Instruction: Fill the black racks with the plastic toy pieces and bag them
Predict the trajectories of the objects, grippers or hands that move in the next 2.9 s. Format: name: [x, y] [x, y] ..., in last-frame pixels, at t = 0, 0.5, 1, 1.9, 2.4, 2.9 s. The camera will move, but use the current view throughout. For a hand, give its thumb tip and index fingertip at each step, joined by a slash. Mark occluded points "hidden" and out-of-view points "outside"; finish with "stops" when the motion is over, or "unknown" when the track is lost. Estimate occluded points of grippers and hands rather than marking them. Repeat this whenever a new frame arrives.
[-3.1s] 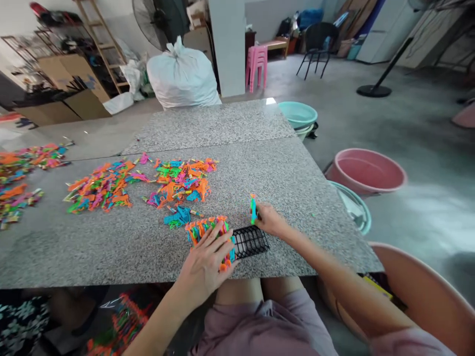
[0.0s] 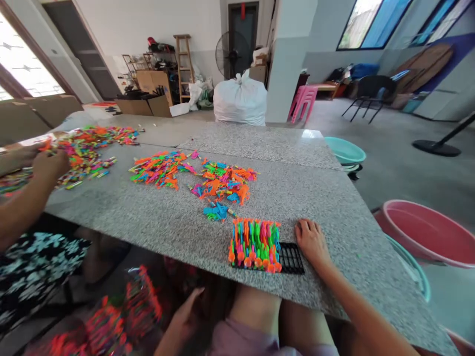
black smartphone: hidden [173, 252] [188, 241] stops
left hand: [210, 281]/[217, 294] [178, 274]/[135, 259] [196, 258]/[166, 238] [196, 266]/[178, 237] [226, 302]/[212, 266] [189, 254]/[183, 233]
right hand: [298, 228]/[298, 223] [298, 229]/[298, 226] [299, 229]/[299, 225] [298, 227]/[298, 222] [233, 216]/[236, 214] unknown

